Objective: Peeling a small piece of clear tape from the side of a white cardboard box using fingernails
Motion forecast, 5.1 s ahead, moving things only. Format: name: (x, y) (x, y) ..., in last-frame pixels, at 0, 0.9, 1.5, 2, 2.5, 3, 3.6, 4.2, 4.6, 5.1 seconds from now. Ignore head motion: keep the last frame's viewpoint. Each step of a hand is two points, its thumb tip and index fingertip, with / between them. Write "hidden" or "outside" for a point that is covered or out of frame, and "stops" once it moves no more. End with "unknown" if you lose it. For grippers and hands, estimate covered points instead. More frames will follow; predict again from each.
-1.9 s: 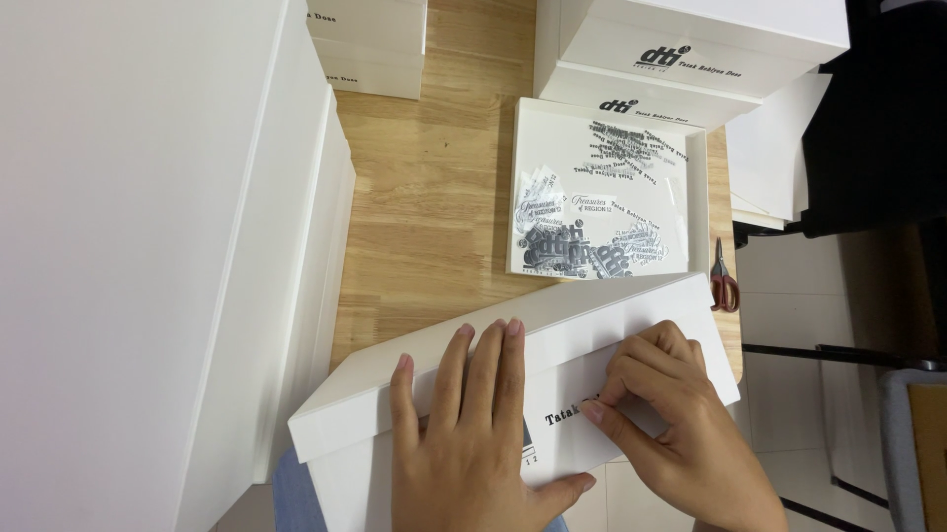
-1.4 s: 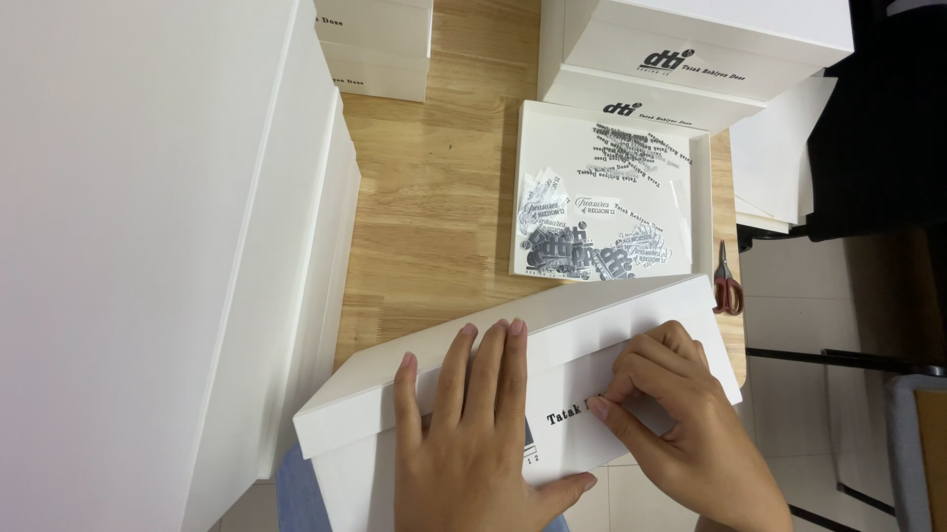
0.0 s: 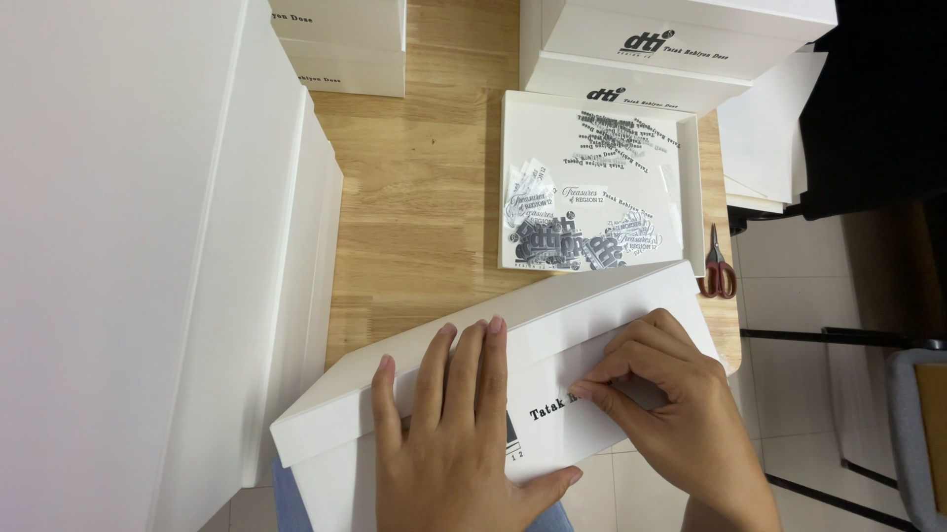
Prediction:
clear tape strip: (576, 390) (576, 389) (578, 387) (581, 387) (582, 387) (586, 387) (591, 388) stops
right hand: (574, 383)/(591, 390) (576, 382)/(595, 392) (577, 383)/(596, 393) (579, 385)/(599, 395) (581, 384)/(603, 400) (586, 385)/(609, 402) (590, 386)/(617, 407) (595, 390)/(617, 408) stops

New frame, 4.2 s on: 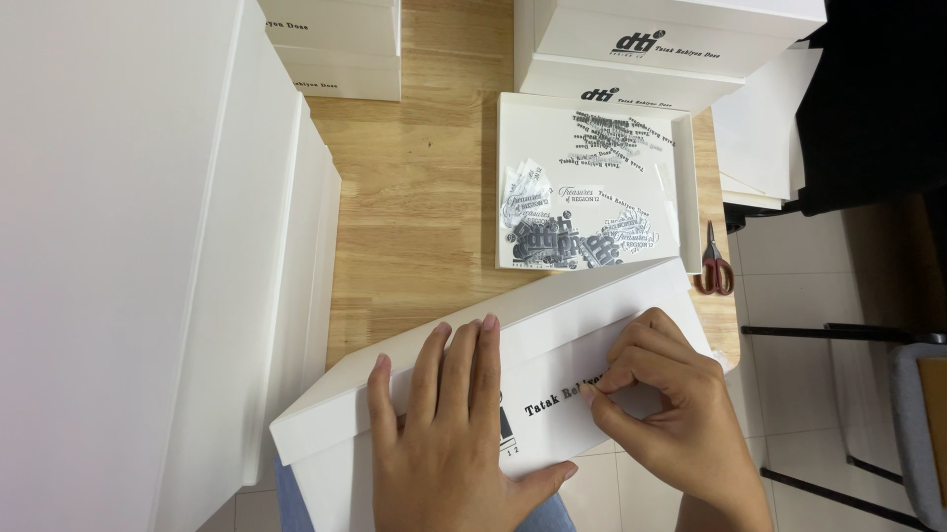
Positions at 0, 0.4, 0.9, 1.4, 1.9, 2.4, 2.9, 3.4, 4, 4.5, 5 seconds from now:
clear tape strip: (587, 384) (590, 384) (591, 382) (592, 380) (595, 378) (594, 380) (571, 411) (567, 405) (578, 393) stops
white cardboard box with lettering: (499, 390) (500, 390) (501, 390) (501, 389) (499, 387) (498, 391) (494, 405) (484, 421) (482, 408) stops
left hand: (570, 461)/(484, 319) (572, 461)/(486, 319) (572, 463)/(487, 319) (572, 460)/(486, 318) (569, 461)/(485, 317) (566, 463)/(482, 322) (567, 467)/(479, 332) (557, 480)/(470, 347) (559, 472)/(472, 334) stops
right hand: (588, 386)/(610, 403) (588, 385)/(610, 402) (592, 385)/(613, 403) (590, 381)/(613, 401) (594, 375)/(619, 391) (604, 379)/(613, 381) (590, 424)/(565, 422) (569, 399)/(569, 402) (583, 388)/(590, 395) stops

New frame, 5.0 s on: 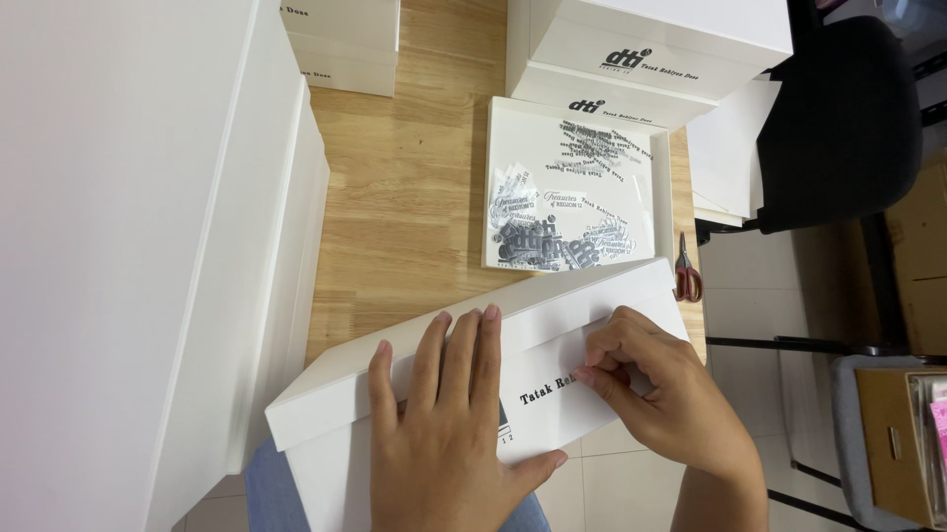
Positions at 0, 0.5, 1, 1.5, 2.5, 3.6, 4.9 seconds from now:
clear tape strip: (579, 372) (579, 371) (581, 372) (582, 371) (589, 369) (594, 370) (602, 367)
right hand: (584, 369)/(597, 373) (588, 366)/(599, 373) (589, 368)/(599, 372) (594, 366)/(598, 372) (598, 366)/(605, 372) (605, 366)/(610, 375) (610, 366)/(620, 373)

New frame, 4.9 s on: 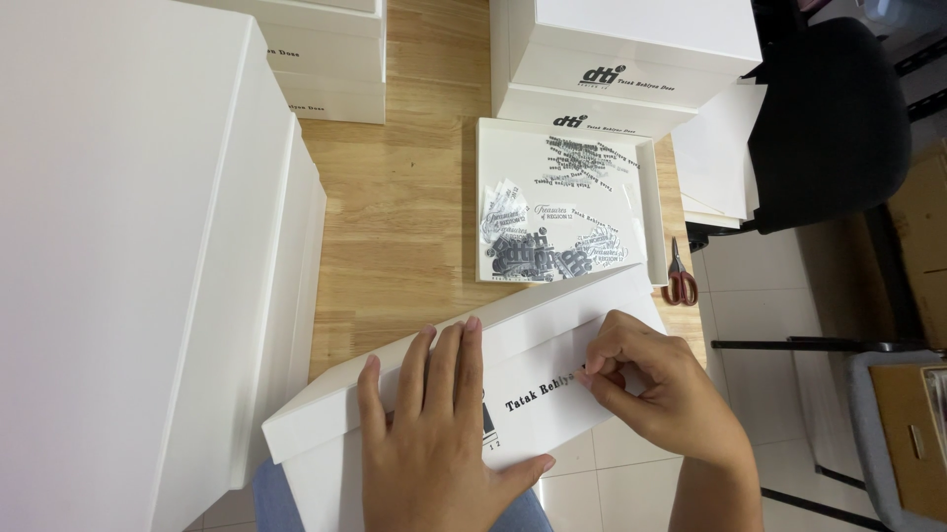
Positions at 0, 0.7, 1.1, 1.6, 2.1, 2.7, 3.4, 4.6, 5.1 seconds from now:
clear tape strip: (579, 372) (576, 369) (577, 369) (581, 371) (584, 372) (587, 375) (590, 375) (597, 369) (597, 368)
right hand: (588, 371)/(595, 377) (578, 364)/(610, 354) (579, 364)/(608, 354) (588, 367)/(599, 370) (591, 371)/(597, 377) (596, 375)/(599, 386) (598, 376)/(604, 385) (606, 369)/(614, 377) (602, 367)/(616, 371)

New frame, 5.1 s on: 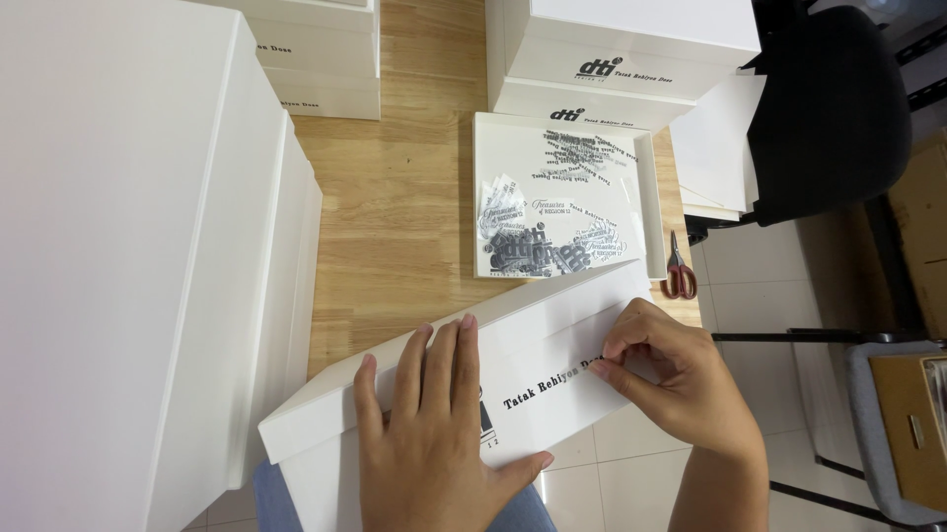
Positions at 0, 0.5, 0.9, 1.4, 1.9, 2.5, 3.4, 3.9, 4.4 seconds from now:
right hand: (598, 363)/(612, 366) (599, 362)/(613, 363) (596, 355)/(620, 355) (596, 349)/(619, 341) (597, 350)/(621, 336) stops

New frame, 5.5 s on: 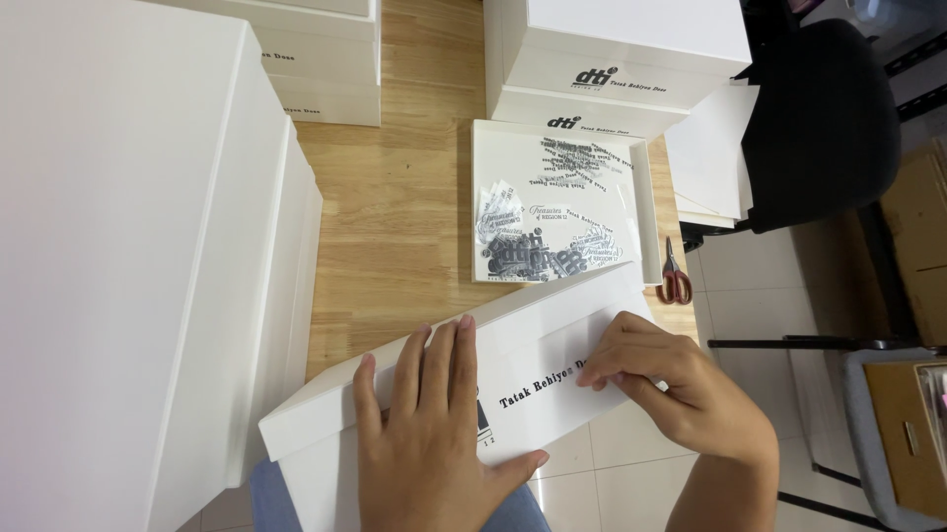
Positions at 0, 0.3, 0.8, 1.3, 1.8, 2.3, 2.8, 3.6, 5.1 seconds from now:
clear tape strip: (584, 368) (581, 373) (580, 364) (581, 362) (582, 360) (589, 355) (590, 357) (585, 351) (587, 348)
right hand: (615, 369)/(583, 387) (580, 383)/(587, 387) (587, 361)/(600, 373) (588, 359)/(603, 371) (589, 356)/(604, 370) (602, 350)/(604, 364) (594, 352)/(616, 361) (584, 348)/(611, 343) (590, 341)/(610, 343)

